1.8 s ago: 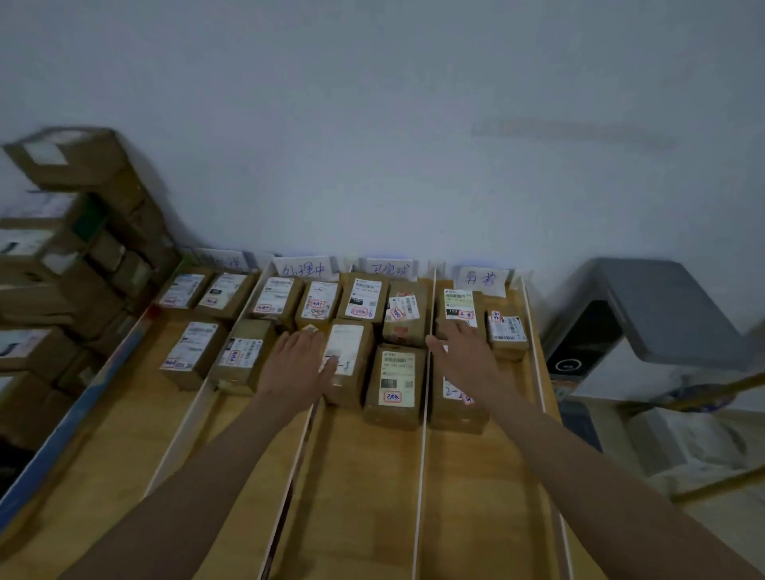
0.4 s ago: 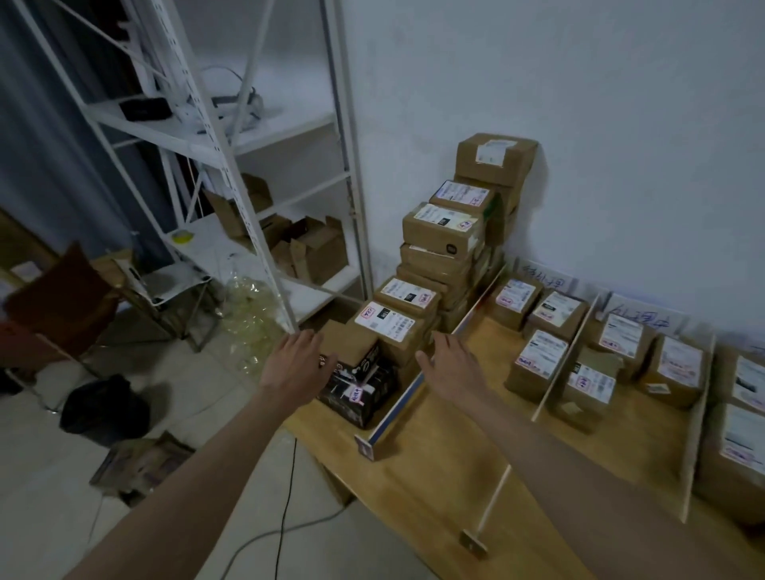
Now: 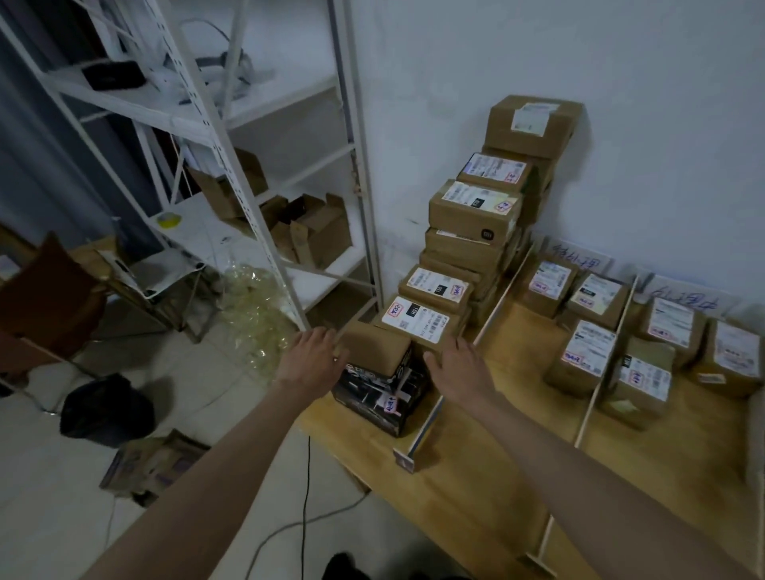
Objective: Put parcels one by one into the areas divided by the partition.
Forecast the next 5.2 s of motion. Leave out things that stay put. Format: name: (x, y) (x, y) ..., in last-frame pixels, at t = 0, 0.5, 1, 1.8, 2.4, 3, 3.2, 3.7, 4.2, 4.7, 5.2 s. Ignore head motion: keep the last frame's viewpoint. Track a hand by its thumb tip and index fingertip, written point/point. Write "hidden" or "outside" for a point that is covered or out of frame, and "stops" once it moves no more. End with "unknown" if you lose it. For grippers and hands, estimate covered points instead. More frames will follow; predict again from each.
small brown parcel with black printed side: (374, 348) (373, 348) (362, 361) (356, 363) (408, 352) (525, 430) (572, 465) (657, 508) (615, 392) (552, 310) (528, 318)
left hand: (348, 344)/(334, 331) (352, 331)/(346, 326) (343, 321)/(341, 338) (343, 330)/(350, 327) (371, 301)/(379, 292) (456, 363)/(460, 348) (497, 390)/(502, 367) (568, 441)/(558, 414) (540, 356)/(525, 344) (510, 289)/(502, 285) (508, 295)/(503, 281)
right hand: (428, 350)/(444, 336) (396, 348)/(400, 372) (383, 370)/(395, 366) (394, 352)/(391, 368) (433, 354)/(431, 365) (551, 453)/(540, 477) (605, 495)/(586, 516) (707, 545)/(689, 555) (644, 402)/(638, 415) (574, 310)/(568, 332) (541, 319)/(534, 338)

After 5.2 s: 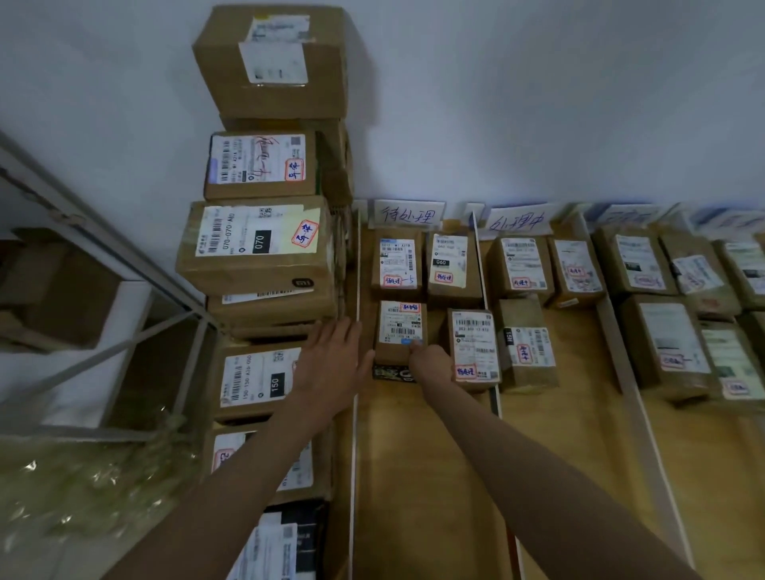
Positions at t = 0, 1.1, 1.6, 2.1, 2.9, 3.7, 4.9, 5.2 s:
brown parcel with 15H label: (270, 462) (270, 462) (270, 462) (266, 460) (278, 519) (320, 521) outside outside
left hand: (370, 347)/(354, 321) (337, 422)/(319, 396) (212, 526)/(202, 496) (215, 485)/(209, 459) (230, 551)/(242, 514) (296, 546)/(291, 540) outside outside
right hand: (415, 337)/(415, 358) (451, 410)/(462, 384) (373, 492)/(394, 455) (292, 483)/(316, 468) (322, 492)/(317, 464) (420, 549)/(425, 520) outside outside

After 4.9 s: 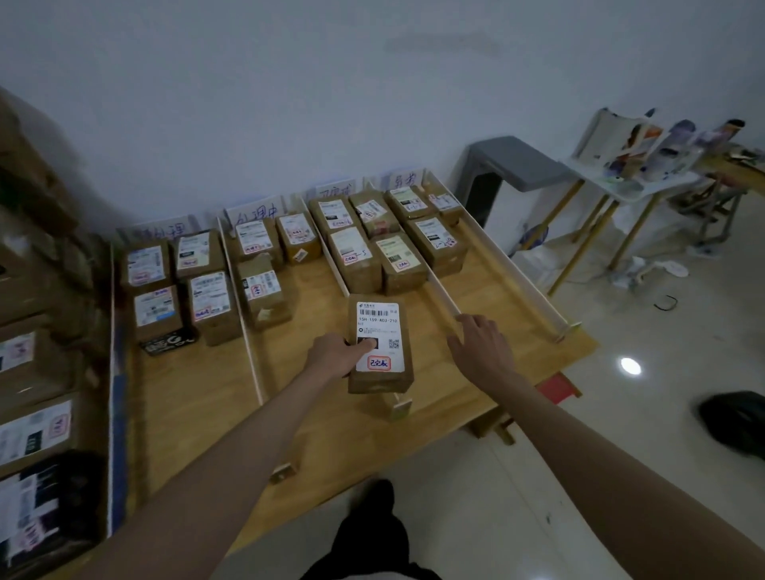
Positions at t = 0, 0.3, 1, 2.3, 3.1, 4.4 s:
brown parcel with 15H label: (379, 343) (408, 311) (423, 302) stops
black parcel with white label: (42, 517) (42, 517) (42, 517) (42, 517) (42, 517) outside
left hand: (374, 338)/(360, 357) (404, 307)/(393, 324) (421, 302)/(416, 318) (304, 319)/(273, 318) outside outside
right hand: (450, 330)/(459, 314) (474, 291)/(479, 277) (481, 278)/(482, 264) (374, 269)/(361, 250) (119, 467)/(116, 429) outside/(23, 538)

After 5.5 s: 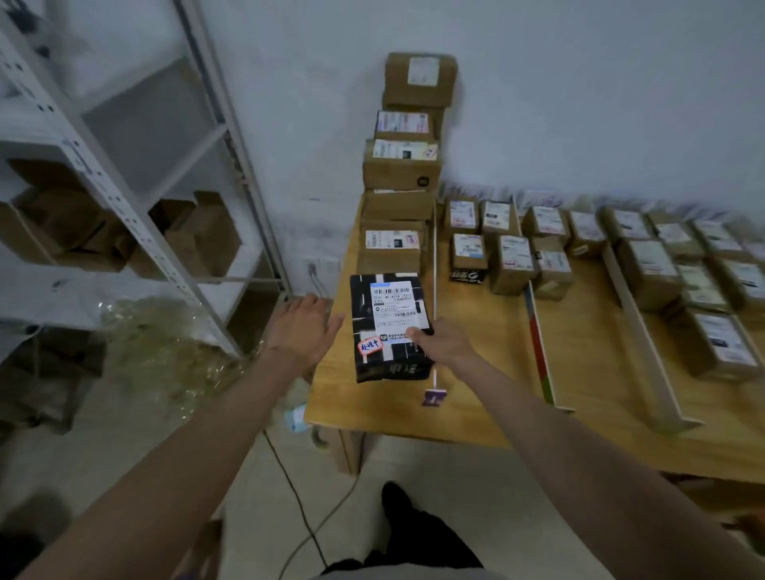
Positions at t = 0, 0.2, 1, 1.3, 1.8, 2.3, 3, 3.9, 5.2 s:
black parcel with white label: (390, 325) (441, 318) (625, 311) (637, 285) (602, 266) stops
brown Mi parcel with 070 label: (402, 164) (402, 164) (402, 164) (402, 164) (402, 164) (402, 164) (402, 164) (402, 164) (429, 179)
left hand: (341, 312)/(325, 302) (383, 305)/(366, 296) (552, 290)/(533, 280) (585, 265)/(564, 262) (576, 248)/(553, 253) (571, 249)/(545, 255) (540, 212)/(519, 206) (382, 154)/(365, 154) (407, 149)/(397, 149)
right hand: (407, 325)/(413, 332) (459, 322)/(464, 331) (646, 318)/(649, 327) (656, 292)/(663, 301) (619, 271)/(630, 279) (611, 274)/(617, 277) (609, 203)/(612, 195) (453, 155)/(461, 163) (461, 171)/(464, 178)

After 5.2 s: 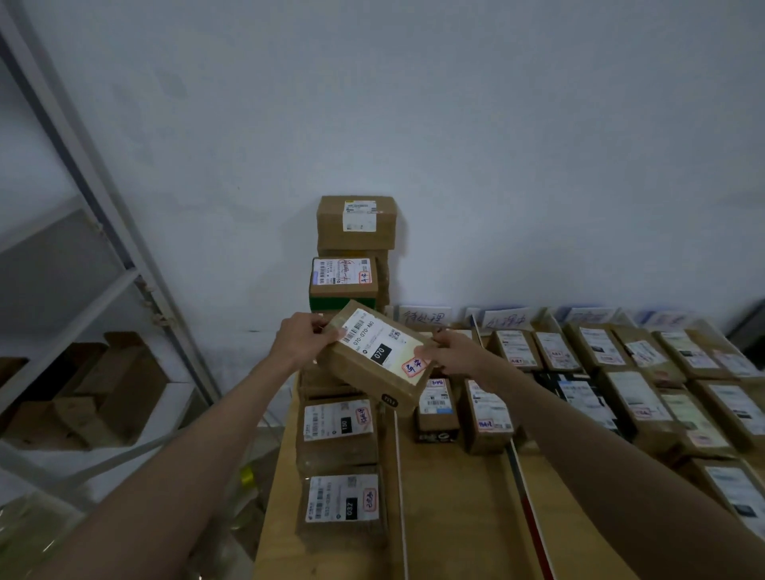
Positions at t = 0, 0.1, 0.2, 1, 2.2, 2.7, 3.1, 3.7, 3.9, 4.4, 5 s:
brown Mi parcel with 070 label: (377, 355) (389, 367) (404, 378) (614, 456) outside outside outside outside stops
left hand: (345, 328)/(333, 322) (357, 334)/(349, 327) (374, 339)/(367, 333) (554, 430)/(528, 406) outside outside outside/(754, 397) outside/(753, 398) outside/(751, 399) outside/(750, 383) (728, 448)/(669, 432)
right hand: (414, 352)/(419, 353) (423, 361)/(430, 368) (437, 374)/(444, 384) (660, 475)/(676, 499) outside outside outside outside outside outside outside/(752, 382)

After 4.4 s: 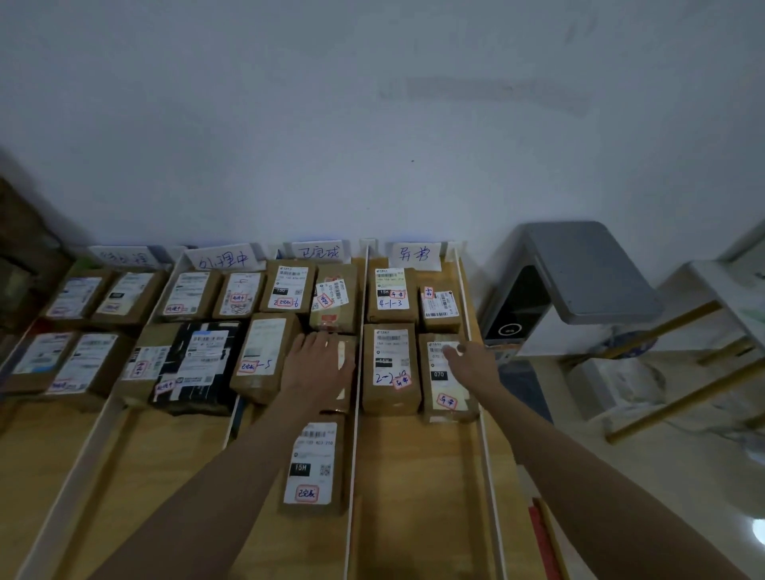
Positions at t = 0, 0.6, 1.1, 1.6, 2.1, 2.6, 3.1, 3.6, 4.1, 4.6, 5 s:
small brown parcel with 032 label: outside outside outside outside outside outside outside outside outside (32, 471) (49, 465)
left hand: (351, 350)/(336, 334) outside outside outside outside outside outside outside outside (7, 449)/(25, 419) (23, 467)/(24, 446)
right hand: (446, 346)/(453, 359) (151, 384)/(184, 346) outside outside outside outside outside outside outside/(34, 445) (68, 456)/(107, 435) (74, 446)/(110, 427)

